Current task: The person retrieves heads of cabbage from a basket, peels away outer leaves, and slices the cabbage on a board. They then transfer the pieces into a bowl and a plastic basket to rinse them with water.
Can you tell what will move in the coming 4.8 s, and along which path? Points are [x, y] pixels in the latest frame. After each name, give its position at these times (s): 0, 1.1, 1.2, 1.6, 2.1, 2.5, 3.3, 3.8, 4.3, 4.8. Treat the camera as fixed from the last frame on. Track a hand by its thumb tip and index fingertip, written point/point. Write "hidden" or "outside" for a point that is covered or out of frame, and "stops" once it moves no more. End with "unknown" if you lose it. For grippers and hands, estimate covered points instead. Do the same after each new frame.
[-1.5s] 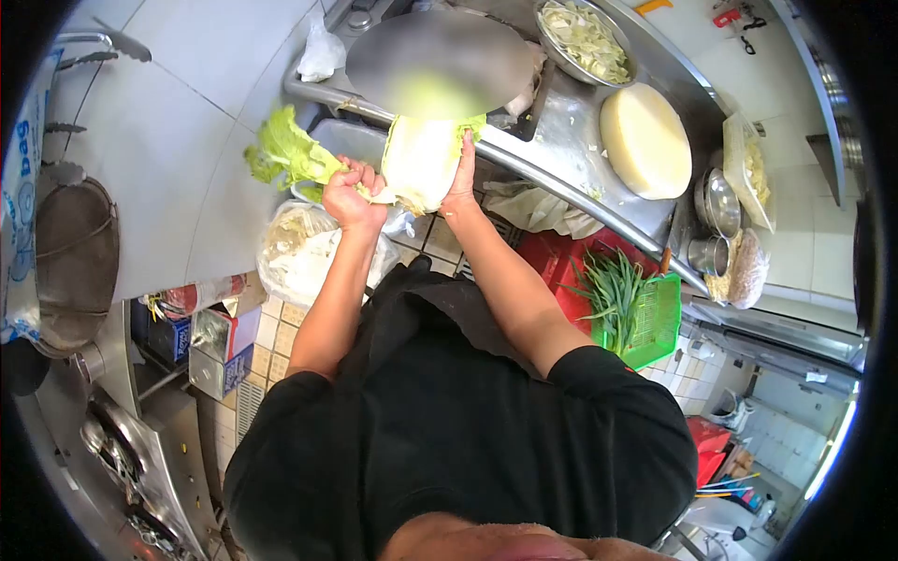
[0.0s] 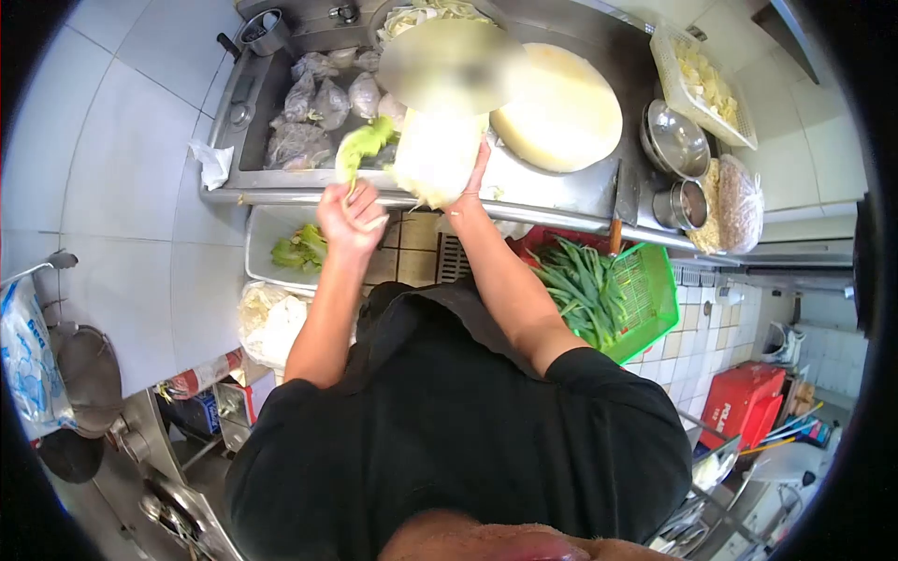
napa cabbage head: [442, 140] [524, 70] [545, 61] [559, 89] [557, 98] [550, 98] [533, 87] stops
cleaver with wooden handle: [624, 201] [627, 195] [626, 197] [629, 195] [605, 148] [594, 121] [654, 167] [621, 146] [598, 131] [594, 140]
green cabbage leaf: [362, 146] hidden hidden hidden hidden hidden hidden [288, 295] [288, 295] [296, 292]
leafy cabbage trimmings: hidden hidden hidden hidden hidden hidden [598, 116] [521, 143] [285, 239] hidden
left hand: [346, 185]/[345, 200] [517, 79]/[512, 58] [538, 75]/[535, 34] [541, 112]/[567, 70] [573, 129]/[588, 81] [572, 119]/[581, 91] [632, 124]/[606, 94] [527, 149]/[521, 146] [286, 244]/[273, 246] [313, 295]/[310, 305]
right hand: [486, 132]/[447, 114] [604, 223]/[624, 231] [608, 229]/[623, 233] [605, 228]/[610, 235] [608, 177]/[616, 176] [609, 150]/[599, 156] [659, 199]/[640, 215] [631, 163]/[616, 184] [593, 143]/[586, 167] [582, 141]/[582, 160]

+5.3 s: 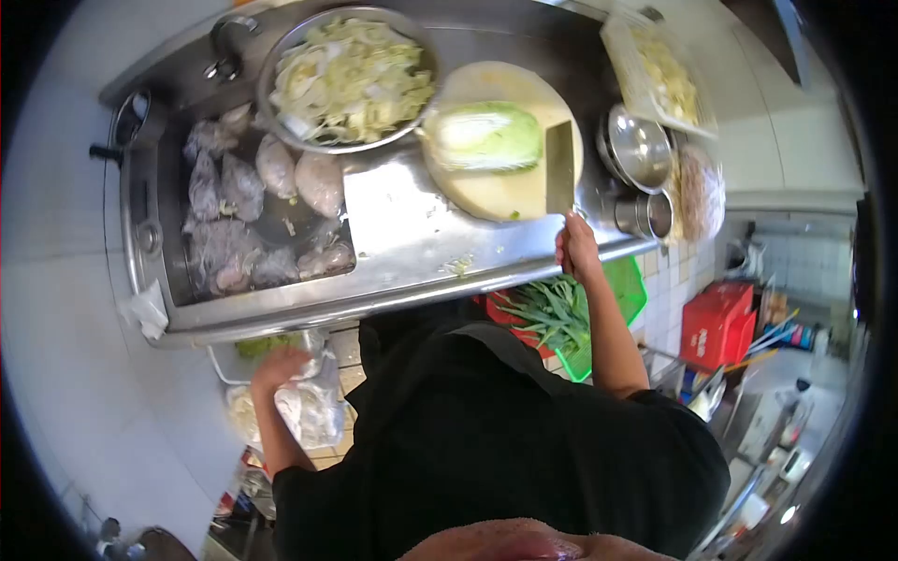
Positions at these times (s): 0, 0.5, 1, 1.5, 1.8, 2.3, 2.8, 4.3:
napa cabbage head: [485, 137] [513, 136] [519, 135] [519, 136] [516, 130] [518, 133] [519, 133] [527, 135]
cleaver with wooden handle: [560, 171] [594, 191] [595, 166] [582, 149] [554, 123] [578, 146] [543, 126] [542, 192]
left hand: [312, 355]/[301, 355] [494, 169]/[483, 110] [526, 172]/[535, 103] [520, 161]/[532, 108] [516, 154]/[530, 108] [505, 165]/[510, 105] [502, 154]/[508, 110] [491, 164]/[493, 111]
right hand: [568, 214]/[563, 229] [588, 239]/[575, 245] [601, 220]/[575, 220] [591, 199]/[571, 196] [560, 162]/[543, 175] [591, 202]/[570, 209] [554, 169]/[539, 174] [563, 229]/[548, 249]

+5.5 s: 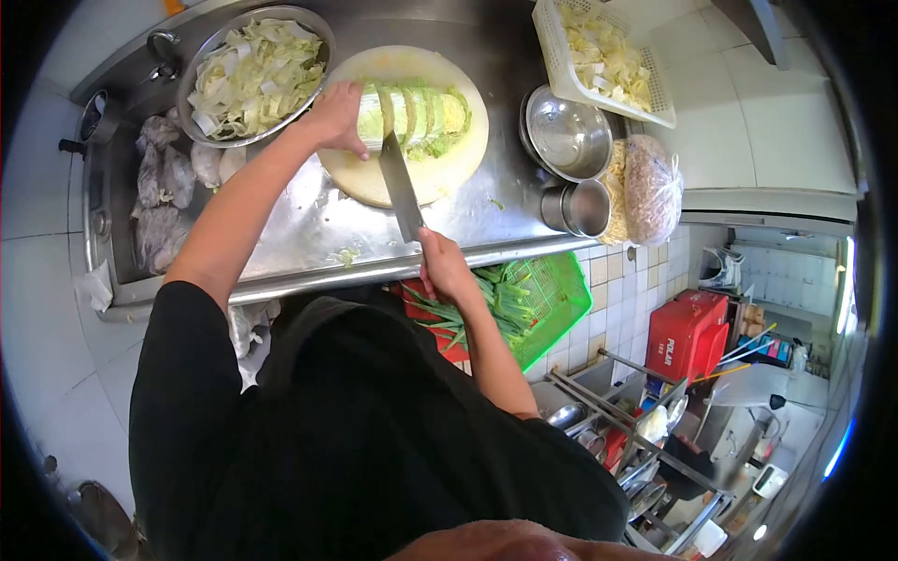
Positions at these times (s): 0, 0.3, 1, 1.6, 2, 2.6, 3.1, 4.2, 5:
cleaver with wooden handle: [400, 188] [402, 142] [361, 105] [381, 167] [381, 165] [382, 161] [380, 154] [361, 127] [376, 172]
left hand: [356, 147]/[354, 92] [346, 156]/[341, 104] [341, 151]/[340, 109] [340, 140]/[342, 100] [338, 136]/[339, 107] [305, 123]/[289, 120] [328, 140]/[328, 115] [336, 131]/[339, 107] [330, 129]/[327, 116]
right hand: [426, 229]/[418, 251] [426, 201]/[412, 223] [377, 151]/[373, 173] [404, 223]/[397, 241] [405, 228]/[395, 241] [404, 220]/[394, 232] [408, 212]/[394, 230] [379, 176]/[379, 188] [396, 225]/[393, 243]

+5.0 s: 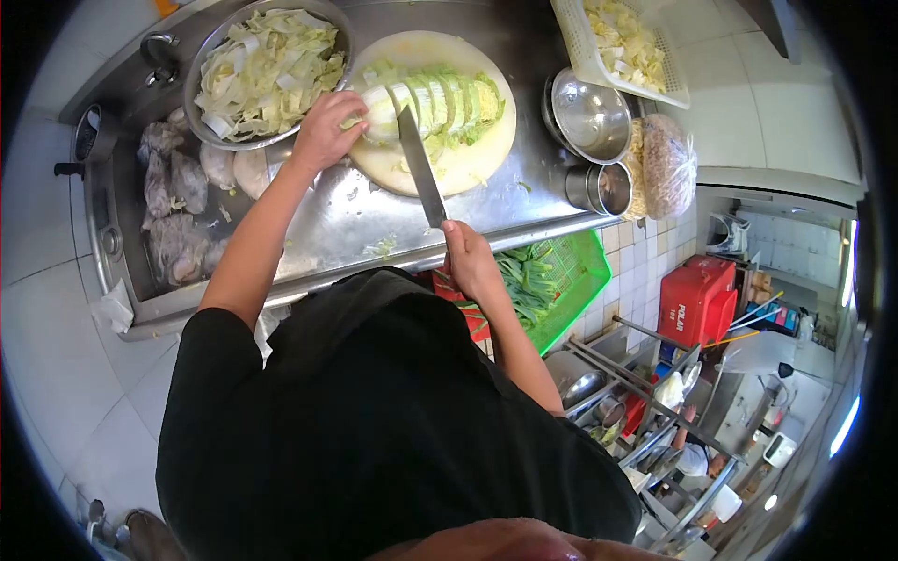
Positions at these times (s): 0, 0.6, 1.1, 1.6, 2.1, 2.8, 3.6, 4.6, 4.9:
napa cabbage head: [424, 109] [427, 108] [432, 111] [438, 111] [438, 111] [438, 111] [436, 106] [284, 62] [270, 65]
cleaver with wooden handle: [421, 168] [395, 127] [379, 113] [398, 166] [378, 185] [524, 176] hidden hidden hidden
white cabbage stem end: hidden hidden [369, 122] [354, 142] [223, 286] hidden hidden hidden hidden
left hand: [366, 125]/[362, 111] [368, 119]/[367, 101] [369, 124]/[370, 109] [343, 141]/[323, 135] [216, 300]/[213, 277] [346, 227]/[332, 195] [426, 147]/[374, 84] [252, 60]/[238, 40] [216, 67]/[205, 60]
right hand: [448, 221]/[441, 238] [428, 183]/[423, 196] [399, 163]/[398, 181] [420, 209]/[415, 224] [427, 206]/[419, 228] [504, 226]/[508, 236] [481, 92]/[504, 83] [311, 25]/[329, 4] [307, 18]/outside

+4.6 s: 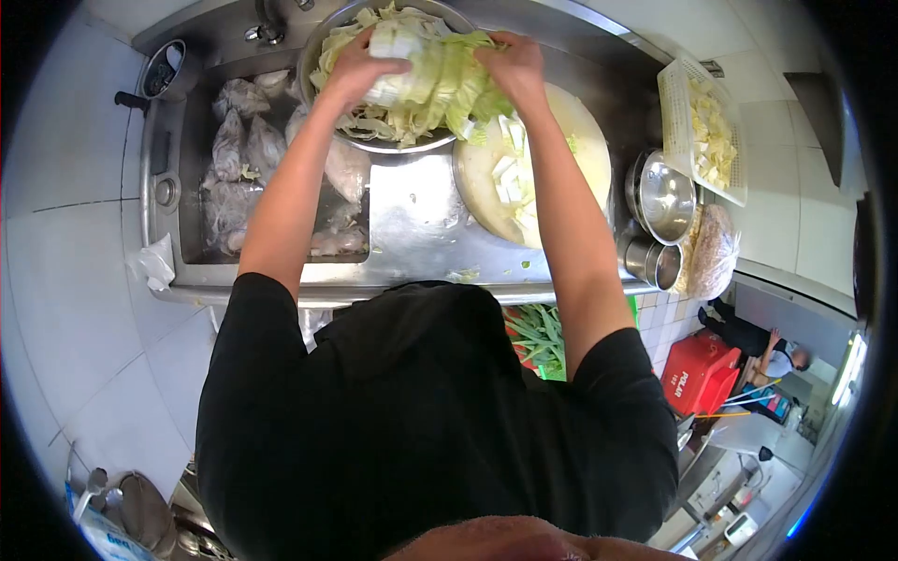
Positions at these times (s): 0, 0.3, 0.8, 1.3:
napa cabbage head: [432, 76] [409, 69] [400, 61] [399, 56]
left hand: [412, 65]/[391, 34] [355, 52]/[336, 38] [382, 86]/[360, 48] [350, 63]/[352, 39]
right hand: [478, 53]/[493, 35] [469, 41]/[486, 16] [393, 103]/[426, 51] [442, 46]/[465, 35]

